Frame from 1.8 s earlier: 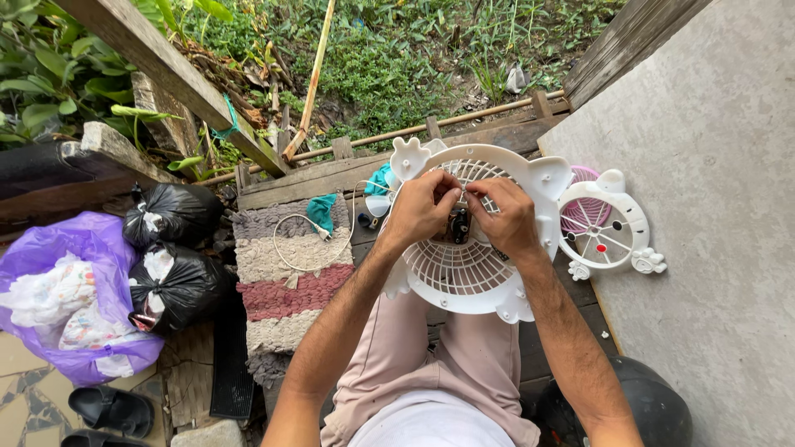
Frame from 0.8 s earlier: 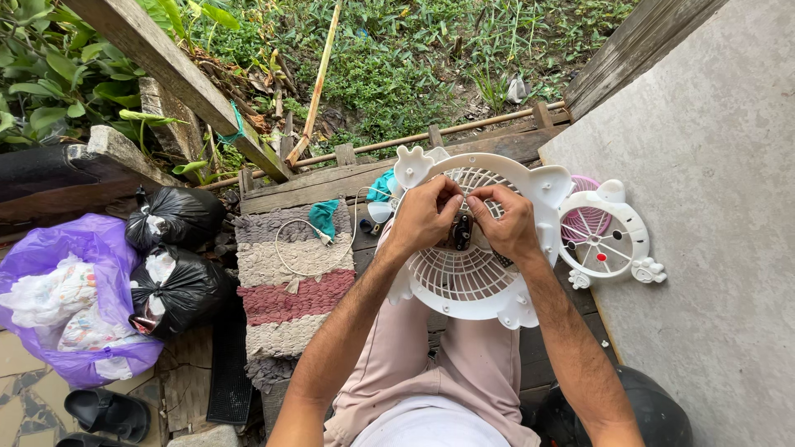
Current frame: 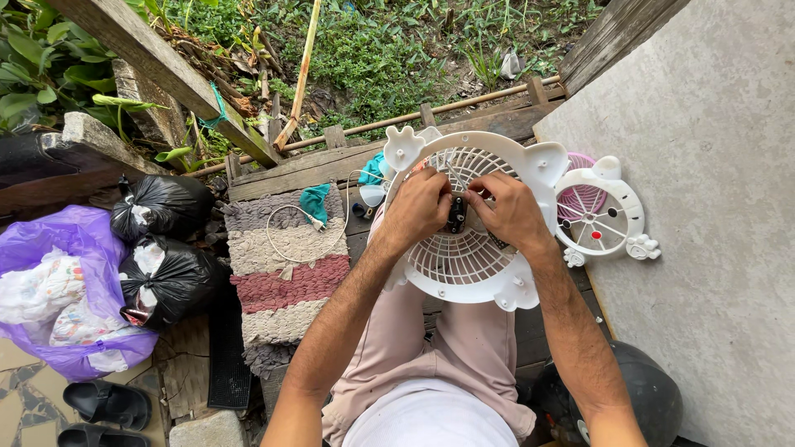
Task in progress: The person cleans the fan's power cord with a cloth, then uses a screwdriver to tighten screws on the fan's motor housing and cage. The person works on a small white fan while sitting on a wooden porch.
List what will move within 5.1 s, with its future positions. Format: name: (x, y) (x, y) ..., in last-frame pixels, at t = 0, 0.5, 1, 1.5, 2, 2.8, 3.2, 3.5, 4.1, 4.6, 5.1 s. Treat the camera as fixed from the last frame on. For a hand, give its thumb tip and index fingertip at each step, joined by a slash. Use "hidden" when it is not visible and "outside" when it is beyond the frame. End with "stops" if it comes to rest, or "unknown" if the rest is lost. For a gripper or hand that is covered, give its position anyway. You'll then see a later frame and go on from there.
screwdriver with patterned handle: (498, 240) (498, 240) (498, 240) (481, 207) (510, 190) (525, 194) (513, 196) (510, 191) (505, 184) (499, 195) (511, 187)
right hand: (466, 195)/(473, 188) (466, 196)/(471, 190) (465, 197)/(470, 190) (469, 212)/(478, 194) (498, 194)/(517, 179) (547, 170)/(562, 174) (523, 172)/(537, 173) (504, 175)/(522, 169) (484, 188)/(495, 158) (485, 187)/(496, 152) (513, 188)/(518, 157)

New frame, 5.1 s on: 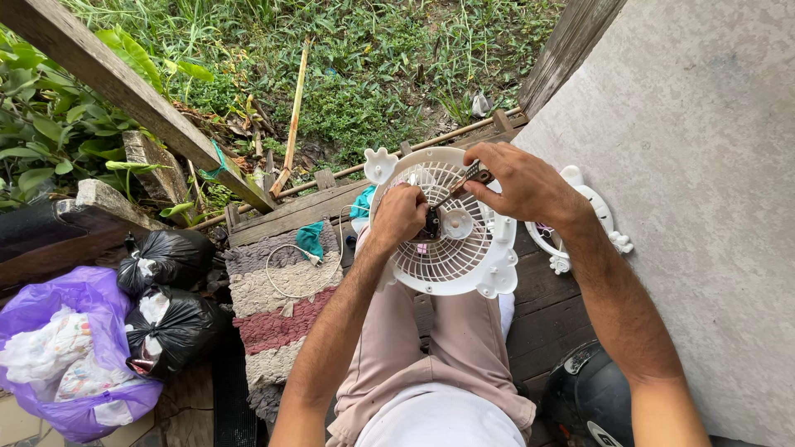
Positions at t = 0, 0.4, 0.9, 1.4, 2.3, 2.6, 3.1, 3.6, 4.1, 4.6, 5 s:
screwdriver with patterned handle: (462, 183) (458, 186) (458, 189) (455, 189) (451, 194) stops
right hand: (468, 187)/(468, 161) (465, 190)/(467, 163) (468, 194)/(466, 168) (452, 201)/(448, 170) (457, 208)/(445, 189) (437, 198)/(451, 171) (450, 205)/(454, 178) (460, 184)/(438, 174) (455, 208)/(459, 171) (438, 199)/(456, 165) (443, 206)/(460, 182)

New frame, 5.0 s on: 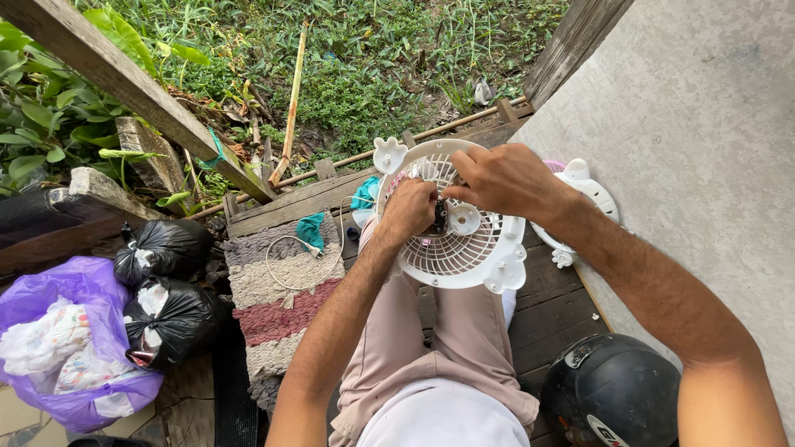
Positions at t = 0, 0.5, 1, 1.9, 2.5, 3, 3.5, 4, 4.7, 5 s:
right hand: (453, 196)/(471, 172) (457, 204)/(474, 174) (457, 203)/(458, 175) (448, 194)/(472, 170) (458, 201)/(468, 171) (468, 188)/(456, 163) (455, 205)/(471, 175) (443, 194)/(472, 176) (466, 207)/(461, 174) (467, 205)/(469, 171)

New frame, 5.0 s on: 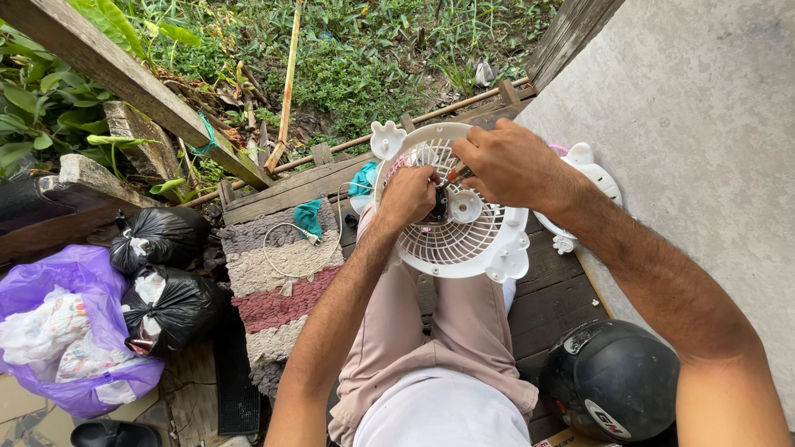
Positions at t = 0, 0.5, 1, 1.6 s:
screwdriver with patterned handle: (457, 173) (477, 155) (507, 146) (505, 154)
left hand: (428, 184)/(434, 183) (428, 190)/(435, 180) (427, 186)/(431, 177) (428, 201)/(432, 192)
right hand: (466, 191)/(468, 156) (482, 170)/(483, 135) (516, 149)/(534, 122) (523, 161)/(534, 151)

